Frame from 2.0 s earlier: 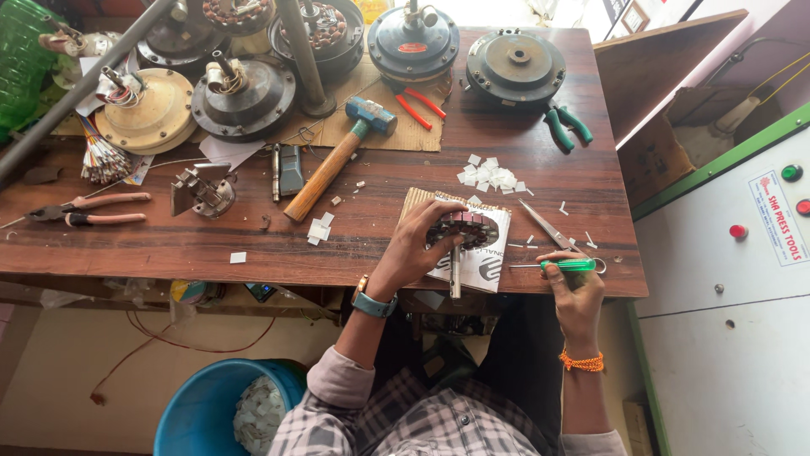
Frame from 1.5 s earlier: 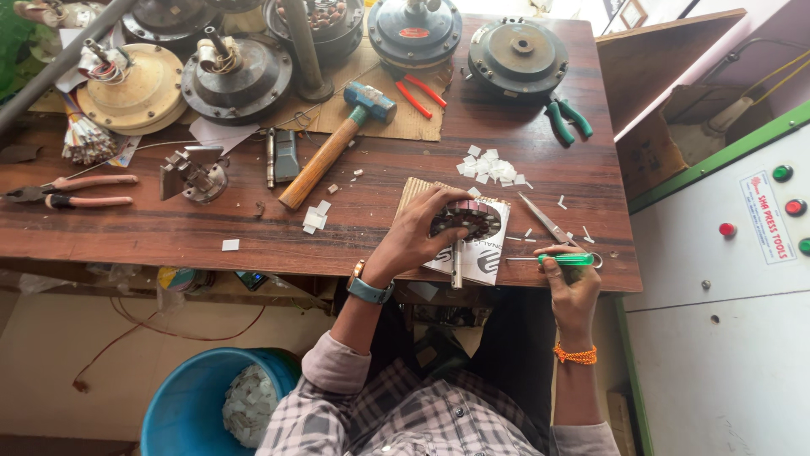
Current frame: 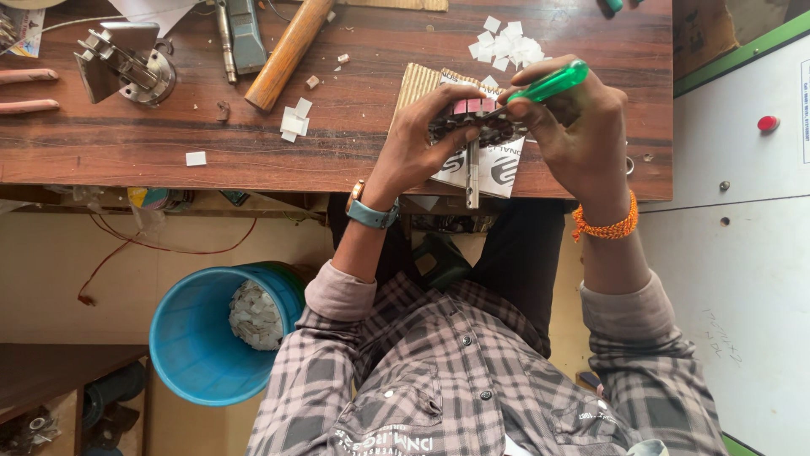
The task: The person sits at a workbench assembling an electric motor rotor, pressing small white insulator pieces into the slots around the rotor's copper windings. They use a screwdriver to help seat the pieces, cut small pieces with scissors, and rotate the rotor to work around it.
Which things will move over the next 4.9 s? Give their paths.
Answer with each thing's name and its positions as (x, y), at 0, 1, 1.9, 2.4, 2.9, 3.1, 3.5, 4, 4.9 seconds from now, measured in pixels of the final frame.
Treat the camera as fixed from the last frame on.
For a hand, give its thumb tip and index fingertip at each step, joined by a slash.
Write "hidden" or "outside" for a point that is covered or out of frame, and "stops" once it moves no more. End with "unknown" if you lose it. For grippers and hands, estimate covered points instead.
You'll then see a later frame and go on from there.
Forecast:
motor rotor with copper windings and shaft: (476, 125) (485, 118) (484, 128) (485, 121) (495, 127) (495, 114) (483, 115) (483, 117) (486, 121)
green-handled screwdriver: (542, 89) (559, 113) (580, 115) (550, 127) (595, 57) (548, 68) stops
left hand: (477, 135)/(480, 95) (488, 137)/(487, 99) (485, 146)/(483, 109) (484, 140)/(480, 104) (477, 138)/(491, 110) (474, 124)/(489, 97) (471, 136)/(481, 98) (472, 132)/(478, 100) (477, 139)/(485, 104)
right hand: (510, 97)/(522, 76) (526, 126)/(529, 112) (541, 131)/(542, 112) (516, 139)/(528, 125) (590, 66)/(596, 62) (601, 64)/(601, 57) (505, 127)/(507, 94) (492, 132)/(486, 94) (485, 136)/(488, 92)

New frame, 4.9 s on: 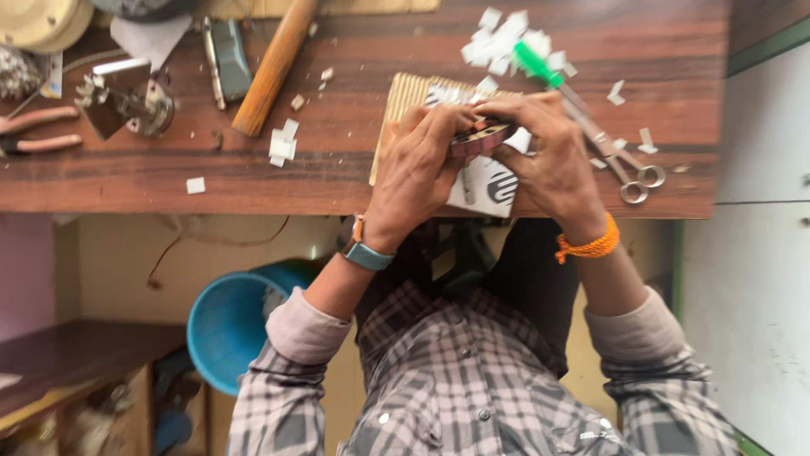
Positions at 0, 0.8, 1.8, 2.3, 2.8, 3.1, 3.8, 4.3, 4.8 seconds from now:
steel scissors: (605, 148) (605, 148) (614, 243) (536, 265) (539, 258) (544, 238) (520, 267) (498, 280) (499, 279)
small white insulator piece: hidden hidden (472, 273) (484, 273) (488, 267) (470, 243) (486, 236) (488, 235) (493, 233)
left hand: (472, 153)/(476, 117) (359, 157)/(335, 134) (466, 271)/(482, 255) (482, 280)/(497, 255) (485, 269)/(489, 264) (478, 256)/(479, 233) (480, 229)/(484, 225) (485, 226)/(486, 226) (489, 223)/(490, 223)
right hand: (481, 150)/(481, 103) (631, 193)/(640, 180) (543, 253)/(548, 221) (491, 272)/(492, 259) (483, 261)/(487, 252) (479, 244)/(485, 229) (495, 314)/(483, 282) (487, 348)/(473, 301) (491, 342)/(478, 298)

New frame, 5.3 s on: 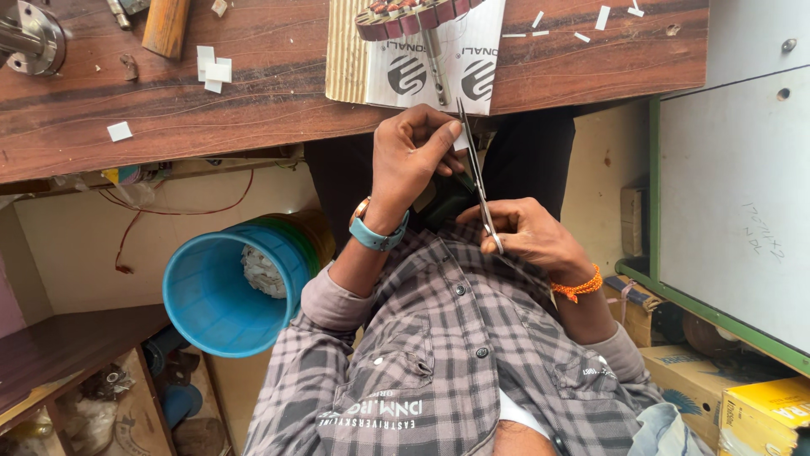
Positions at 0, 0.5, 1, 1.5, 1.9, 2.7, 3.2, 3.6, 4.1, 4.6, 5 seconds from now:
steel scissors: (478, 181) (601, 149) (534, 158) (507, 164) (499, 167) (485, 199) (487, 211) (486, 210) (485, 213) (504, 198) (544, 176)
small white insulator piece: (461, 138) (451, 161) (478, 191) (469, 185) (474, 194) (463, 168) (464, 171) (462, 171) (462, 172) (457, 156) (457, 157)
left hand: (456, 124)/(458, 128) (468, 167)/(470, 121) (480, 200)/(482, 159) (469, 195)/(471, 185) (470, 198)/(473, 190) (455, 164)/(458, 155) (458, 163)/(460, 162) (457, 162)/(456, 163) (458, 162)/(457, 164) (452, 148)/(453, 149) (451, 159)/(449, 147)
right hand: (478, 251)/(464, 224) (517, 189)/(520, 151) (491, 196)/(489, 171) (475, 200)/(483, 145) (468, 203)/(474, 150) (487, 264)/(465, 224) (498, 283)/(474, 243) (497, 279)/(479, 249) (497, 277)/(489, 263) (502, 259)/(493, 246) (516, 239)/(497, 196)

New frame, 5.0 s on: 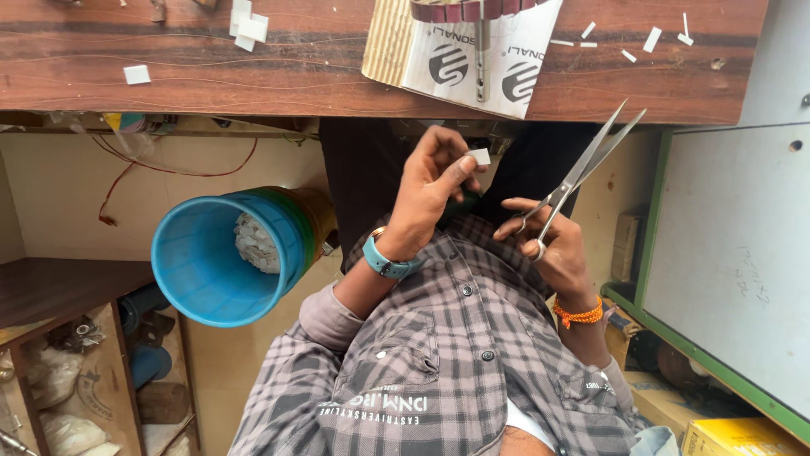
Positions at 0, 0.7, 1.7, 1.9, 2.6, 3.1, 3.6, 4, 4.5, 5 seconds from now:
steel scissors: (566, 189) (492, 211) (645, 32) stops
small white insulator piece: (480, 157) (480, 163) (437, 162) (468, 174) (476, 179) (464, 168) (486, 154) (472, 162) (465, 174) (468, 175)
left hand: (473, 158)/(473, 145) (475, 157)/(480, 150) (433, 162)/(430, 154) (458, 173)/(456, 165) (467, 177)/(471, 175) (464, 173)/(464, 166) (477, 167)/(475, 155) (465, 162)/(466, 152) (462, 171)/(461, 168) (465, 176)/(464, 169)
right hand: (525, 248)/(509, 202) (485, 277)/(478, 251) (671, 82)/(684, 41) (519, 174)/(518, 144) (483, 185)/(487, 176) (468, 170)/(466, 164) (485, 154)/(487, 137) (478, 163)/(482, 155) (476, 179)/(473, 168) (470, 172)/(469, 162)

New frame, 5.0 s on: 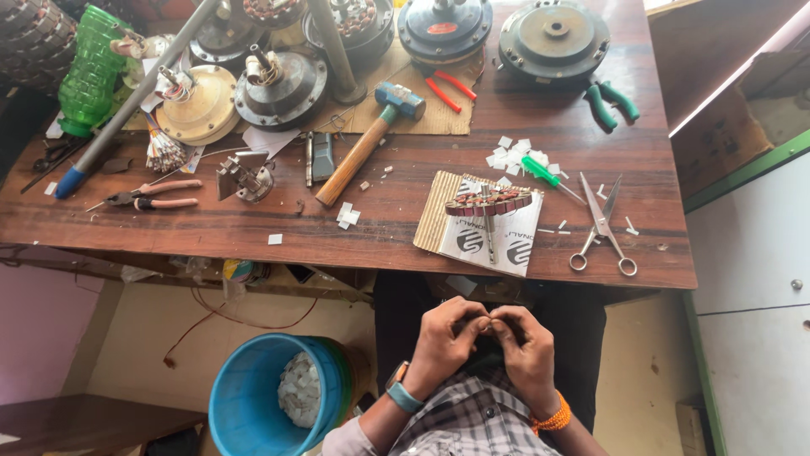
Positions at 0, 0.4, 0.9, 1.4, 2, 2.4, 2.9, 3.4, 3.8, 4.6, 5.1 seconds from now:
motor rotor with copper windings and shaft: (489, 203) (489, 203) (489, 203) (489, 203) (488, 198) (491, 226) (489, 223) (488, 218) (491, 222) (488, 237) (498, 234)
small white insulator piece: (490, 322) (487, 320) (492, 334) (531, 337) (600, 315) (507, 242) (504, 243) (498, 242) (497, 255) (497, 264) (529, 242)
left hand: (487, 320)/(486, 315) (486, 328)/(484, 313) (488, 340)/(486, 328) (500, 323)/(493, 291) (486, 208)/(483, 184) (491, 238)/(483, 212) (492, 240)/(483, 211) (490, 238)/(489, 203) (488, 239)/(494, 214) (482, 247)/(492, 227) (494, 250)/(491, 227)
right hand: (493, 322)/(491, 314) (493, 323)/(489, 317) (494, 334)/(491, 337) (539, 337)/(530, 335) (602, 310)/(606, 312) (511, 237)/(521, 240) (504, 239)/(516, 242) (499, 239)/(511, 239) (500, 248)/(511, 251) (490, 263)/(503, 267) (530, 242)/(539, 242)

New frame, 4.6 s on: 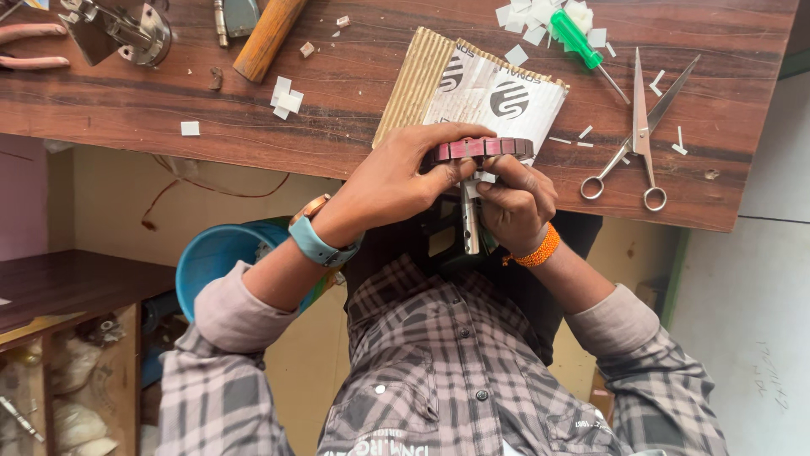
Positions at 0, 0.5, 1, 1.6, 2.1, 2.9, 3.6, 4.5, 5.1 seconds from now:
motor rotor with copper windings and shaft: (476, 153) (489, 148) (498, 141) (507, 143) (515, 143) (520, 144) (521, 122) (481, 154) (473, 181)
small white insulator piece: (486, 177) (533, 158) (512, 154) (519, 153) (519, 157) (527, 153) hidden (491, 165) (489, 195)
left hand: (467, 164)/(486, 132) (483, 166)/(484, 132) (488, 164)/(488, 131) (507, 165)/(497, 119) (513, 163)/(500, 118) (520, 162)/(506, 131) (526, 141)/(501, 133) (488, 180)/(499, 125) (480, 197)/(464, 164)
right hand: (477, 174)/(492, 184) (534, 159)/(546, 159) (519, 151)/(521, 154) (522, 154)/(535, 149) (528, 160)/(526, 155) (536, 157)/(536, 154) (535, 139)/(521, 130) (481, 170)/(511, 121) (482, 205)/(498, 153)

